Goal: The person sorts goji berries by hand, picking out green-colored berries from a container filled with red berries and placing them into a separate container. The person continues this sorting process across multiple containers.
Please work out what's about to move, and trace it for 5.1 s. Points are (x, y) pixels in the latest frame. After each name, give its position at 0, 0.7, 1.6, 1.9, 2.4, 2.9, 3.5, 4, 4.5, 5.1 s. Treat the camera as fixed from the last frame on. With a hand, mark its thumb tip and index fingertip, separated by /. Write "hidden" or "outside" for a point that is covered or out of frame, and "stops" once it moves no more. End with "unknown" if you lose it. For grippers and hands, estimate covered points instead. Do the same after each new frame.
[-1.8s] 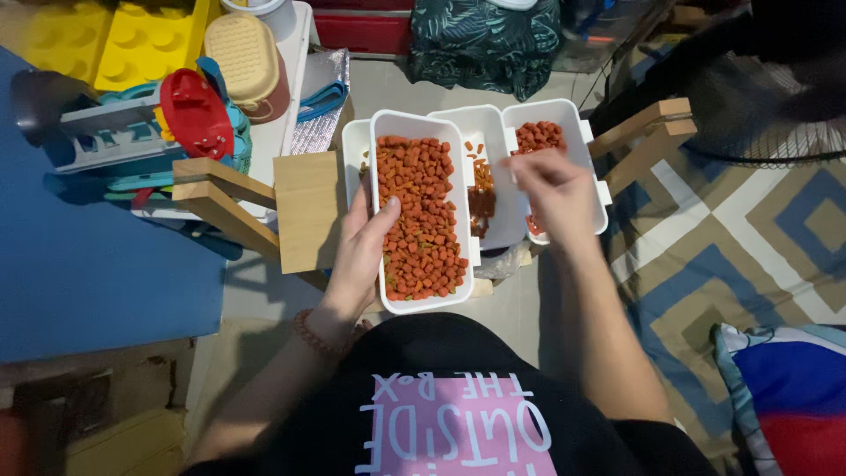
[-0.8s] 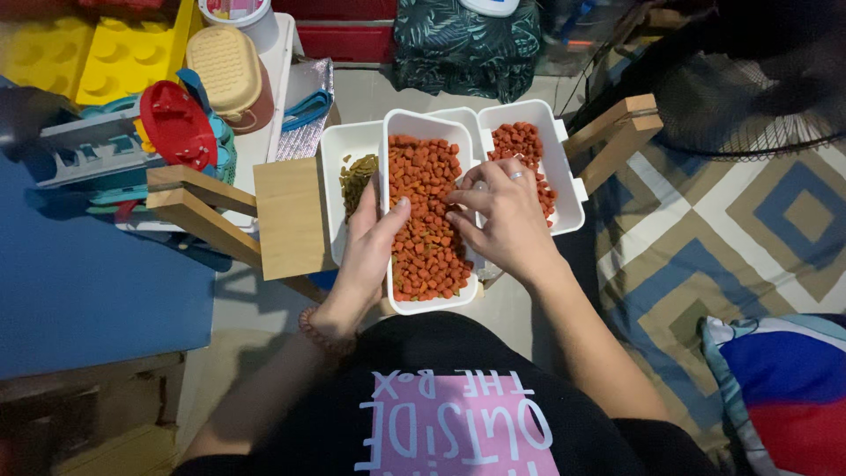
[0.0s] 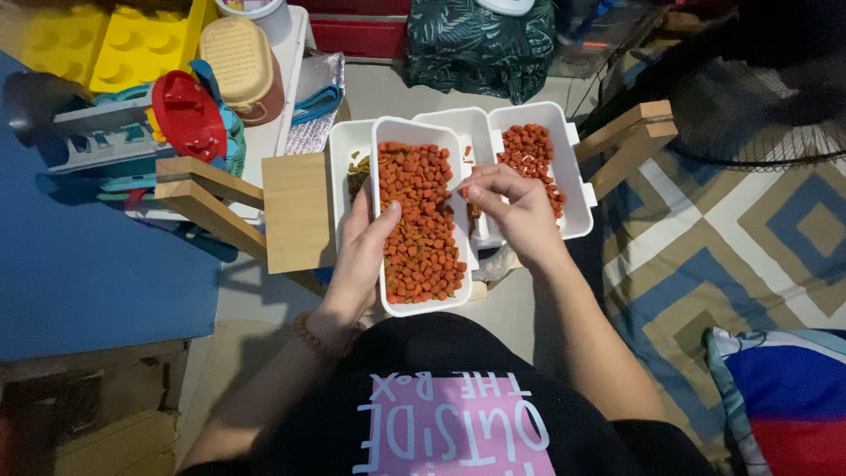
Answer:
white rectangular container of mixed red and green berries: (420, 216) (382, 222) (425, 210) (433, 213) (434, 215) (431, 210) (431, 201) (413, 207) (378, 215) (337, 215)
left hand: (396, 207)/(397, 173) (354, 212)/(361, 183) (399, 197)/(405, 164) (407, 200)/(408, 161) (410, 204)/(409, 166) (406, 198)/(405, 160) (403, 188)/(402, 155) (386, 195)/(382, 159) (350, 205)/(345, 169) (302, 206)/(315, 183)
right hand: (469, 192)/(462, 193) (467, 178)/(465, 174) (453, 227)/(450, 214) (448, 230)/(446, 214) (444, 234)/(443, 217) (526, 166)/(533, 163) (466, 218)/(463, 204) (427, 238)/(424, 226) (387, 258)/(378, 231) (353, 234)/(350, 222)

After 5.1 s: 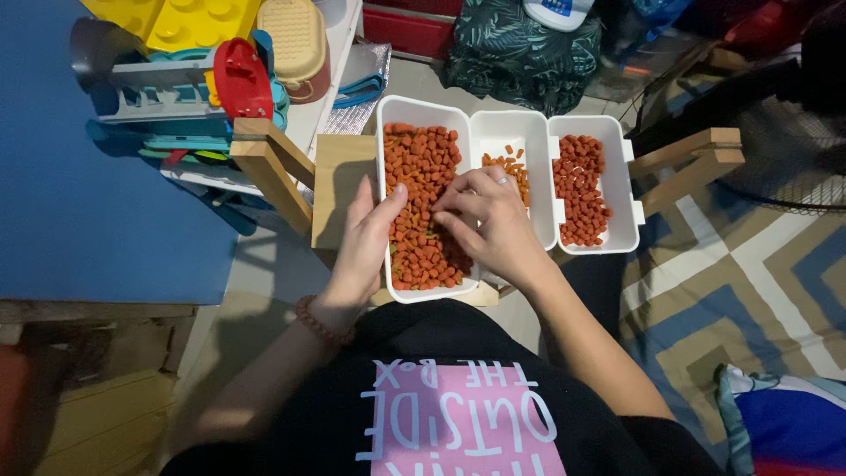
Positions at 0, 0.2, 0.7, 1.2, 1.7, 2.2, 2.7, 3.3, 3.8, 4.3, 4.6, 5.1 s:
white rectangular container of mixed red and green berries: (427, 201) (418, 201) (394, 200) (378, 199) (384, 200) (403, 203) (449, 207) (515, 205) (519, 202) (517, 208) (518, 207) (527, 207)
left hand: (399, 188)/(406, 168) (389, 190)/(395, 163) (362, 187)/(370, 164) (346, 188)/(355, 156) (354, 188)/(363, 166) (375, 187)/(386, 167) (426, 191)/(429, 159) (493, 192)/(493, 162) (499, 189)/(496, 153) (499, 193)/(493, 157) (498, 193)/(491, 155) (508, 191)/(502, 155)
right hand: (442, 221)/(441, 209) (451, 210)/(436, 197) (418, 231)/(415, 214) (391, 241)/(386, 225) (413, 222)/(414, 198) (411, 228)/(410, 208) (459, 228)/(462, 214) (528, 226)/(531, 216) (585, 184)/(589, 173) (516, 240)/(515, 222) (522, 226)/(523, 215) (551, 208)/(541, 203)

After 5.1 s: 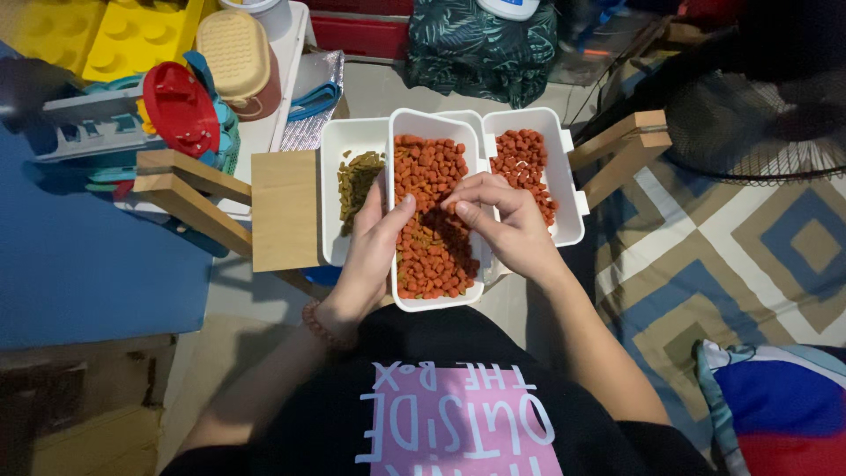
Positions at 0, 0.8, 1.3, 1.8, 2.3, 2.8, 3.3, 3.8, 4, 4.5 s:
small red berry: (451, 208) (452, 200) (467, 190) (496, 183) hidden hidden hidden hidden hidden hidden
right hand: (456, 211)/(447, 207) (459, 207)/(454, 200) (475, 199)/(470, 194) (512, 187)/(502, 179) (540, 181)/(537, 166) (460, 244)/(465, 225) (472, 221)/(474, 212) (487, 199)/(486, 184) (456, 225)/(456, 205) (454, 226)/(455, 216)

